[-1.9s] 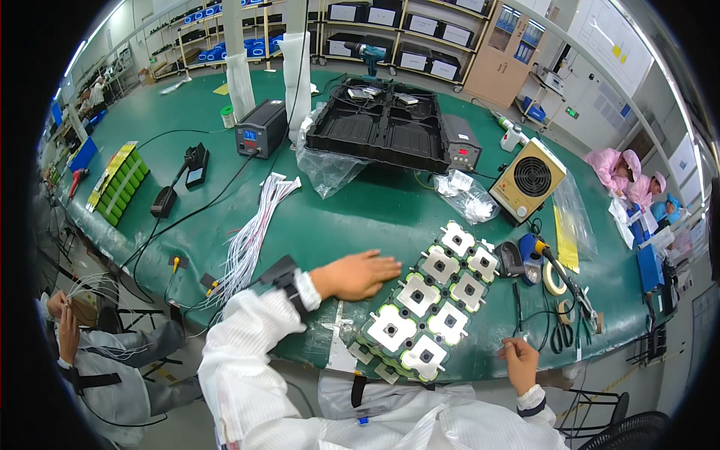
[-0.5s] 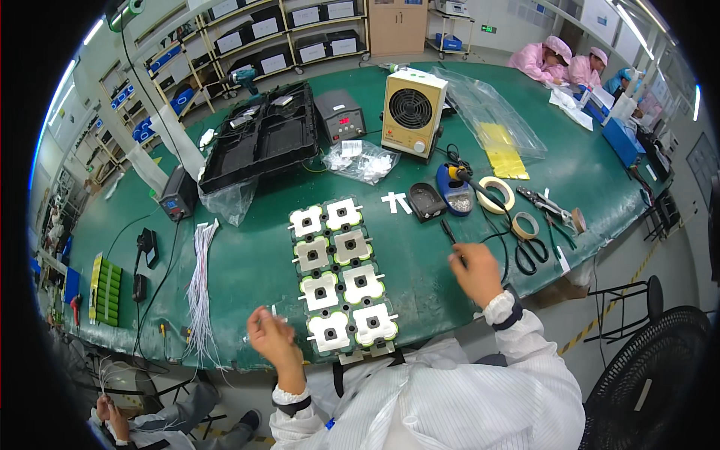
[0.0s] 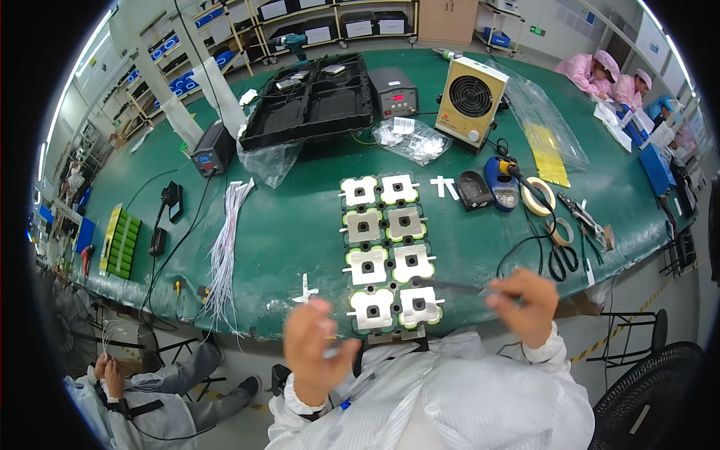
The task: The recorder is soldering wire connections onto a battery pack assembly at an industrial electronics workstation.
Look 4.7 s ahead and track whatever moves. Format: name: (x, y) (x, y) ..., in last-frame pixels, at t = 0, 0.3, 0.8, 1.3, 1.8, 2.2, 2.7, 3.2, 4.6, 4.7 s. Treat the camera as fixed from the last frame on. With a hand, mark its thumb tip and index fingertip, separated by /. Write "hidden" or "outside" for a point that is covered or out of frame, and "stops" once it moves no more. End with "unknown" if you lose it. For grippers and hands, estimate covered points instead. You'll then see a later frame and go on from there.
black marker pen: (461, 287) (420, 372) (416, 332) (432, 316) (402, 278) (403, 278) (400, 233) (397, 228) (438, 208) (440, 210)
left hand: (351, 334)/(321, 311) (407, 368)/(401, 347) (292, 307)/(283, 285) (312, 289)/(298, 274) (311, 290)/(302, 277) unknown
right hand: (491, 296)/(495, 286) (403, 378)/(408, 368) (408, 332)/(405, 321) (417, 316)/(415, 305) (403, 284)/(396, 270) (403, 284)/(396, 272) (399, 240)/(396, 228) (398, 235)/(392, 224) (440, 207)/(436, 202) (445, 211)/(441, 204)

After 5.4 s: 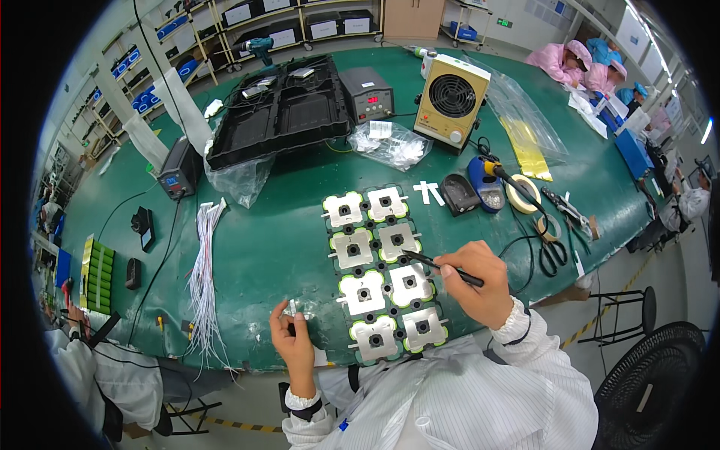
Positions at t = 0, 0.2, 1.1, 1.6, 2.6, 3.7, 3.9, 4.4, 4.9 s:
black marker pen: (443, 268) (456, 292) (460, 323) (467, 335) (472, 346) hidden hidden hidden hidden
right hand: (447, 272)/(442, 264) (459, 294)/(453, 286) (466, 326)/(461, 319) (470, 337)/(465, 331) (478, 347)/(472, 343) (454, 389)/(439, 377) (445, 404)/(432, 391) (441, 405)/(423, 395) (431, 407)/(418, 394)

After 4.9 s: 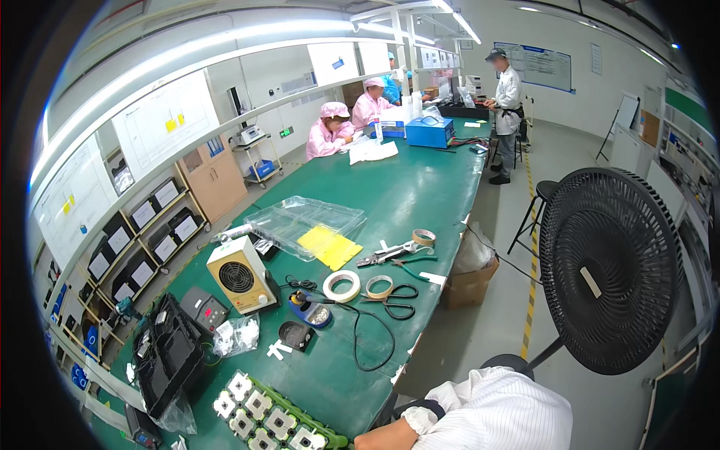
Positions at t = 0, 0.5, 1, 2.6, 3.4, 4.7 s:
right hand: outside outside outside outside outside (354, 354)/(342, 346)

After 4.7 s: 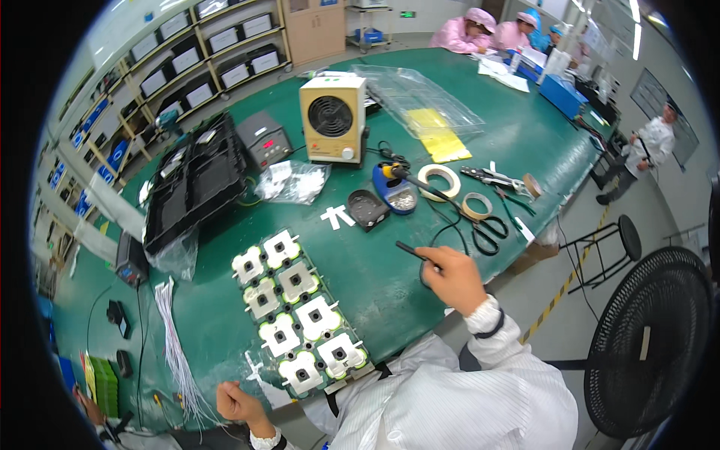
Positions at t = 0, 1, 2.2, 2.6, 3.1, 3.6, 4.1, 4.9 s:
black marker pen: (419, 254) (434, 251) (429, 234) (439, 229) stops
left hand: (221, 384)/(236, 389) (227, 357)/(238, 372) (231, 363)/(244, 370) (230, 364)/(242, 374) (228, 358)/(238, 370) (223, 358)/(230, 367) (241, 351)/(236, 348) (252, 357)/(252, 357)
right hand: (432, 265)/(422, 250) (435, 273)/(429, 257) (420, 258)/(426, 246) (409, 286)/(411, 273) (401, 292)/(401, 283) (401, 291)/(401, 285) (415, 291)/(412, 283) (416, 288)/(415, 284)

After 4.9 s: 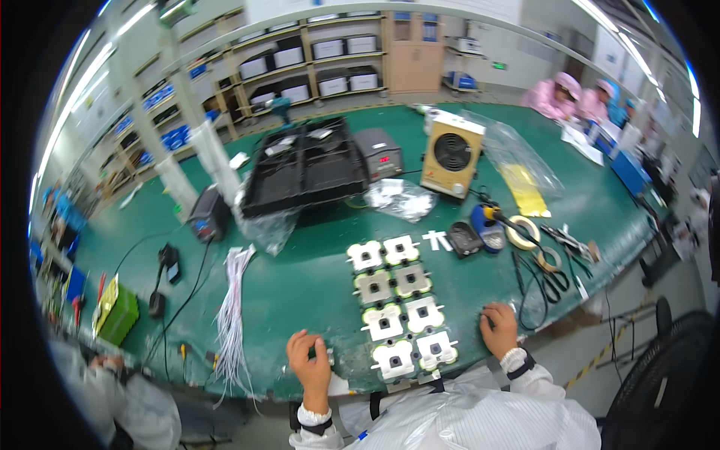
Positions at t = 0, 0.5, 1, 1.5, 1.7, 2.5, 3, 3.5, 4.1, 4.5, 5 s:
solder wire in black sleeve: hidden (205, 153) (205, 153) hidden hidden hidden (334, 282) (292, 319) (252, 312) (272, 309) (260, 300)
left hand: (320, 343)/(319, 343) (328, 337)/(327, 338) (285, 328)/(270, 315) (234, 281)/(232, 276) (231, 283)/(229, 281) (313, 344)/(305, 337) (442, 407)/(448, 399) (409, 404)/(400, 399) (375, 402)/(350, 405) (402, 384)/(369, 385) (408, 378)/(377, 376)
right hand: (486, 318)/(487, 314) (490, 317)/(489, 313) (487, 315)/(487, 312) (488, 317)/(487, 313) (485, 317)/(485, 315) (507, 314)/(507, 304) (456, 416)/(460, 400) (453, 418)/(465, 402) (444, 370)/(457, 348) (430, 377)/(435, 330) (441, 362)/(440, 344)

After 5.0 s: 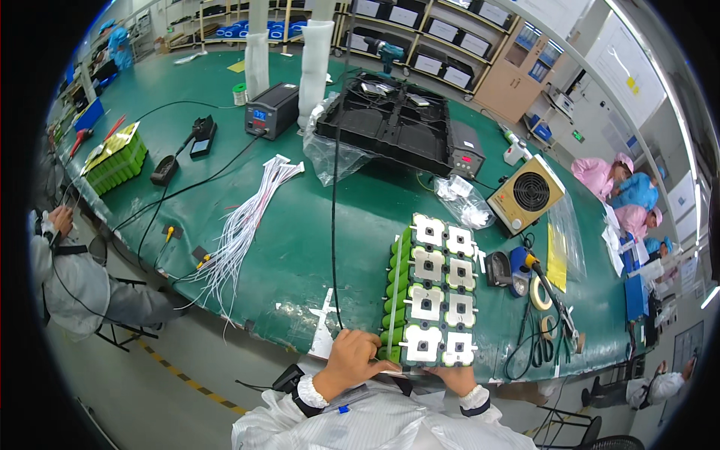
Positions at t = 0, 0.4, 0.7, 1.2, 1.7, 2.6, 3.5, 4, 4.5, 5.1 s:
solder wire in black sleeve: (334, 231) (332, 236) (393, 274) (448, 266) (419, 263) (421, 260) (427, 252) (405, 260) (352, 246) (352, 230)
soldering iron: (546, 281) (546, 281) (546, 281) (546, 281) (546, 281) (546, 281) (546, 281) (546, 281) (540, 283) (518, 330)
left hand: (397, 371)/(370, 356) (386, 363)/(365, 353) (388, 383)/(388, 382) (435, 387)/(440, 386) (424, 379)/(426, 376) (421, 381)/(425, 384) (416, 385)/(419, 384) (409, 377)/(411, 377) (384, 360)/(387, 360) (396, 342)/(399, 343)
right hand: (424, 367)/(432, 351) (424, 362)/(443, 334) (491, 370)/(508, 350) (470, 401)/(481, 393) (494, 406)/(497, 401) (490, 393)/(486, 391) (487, 402)/(482, 397) (488, 388)/(486, 384) (533, 269)/(532, 265) (509, 310)/(520, 302)

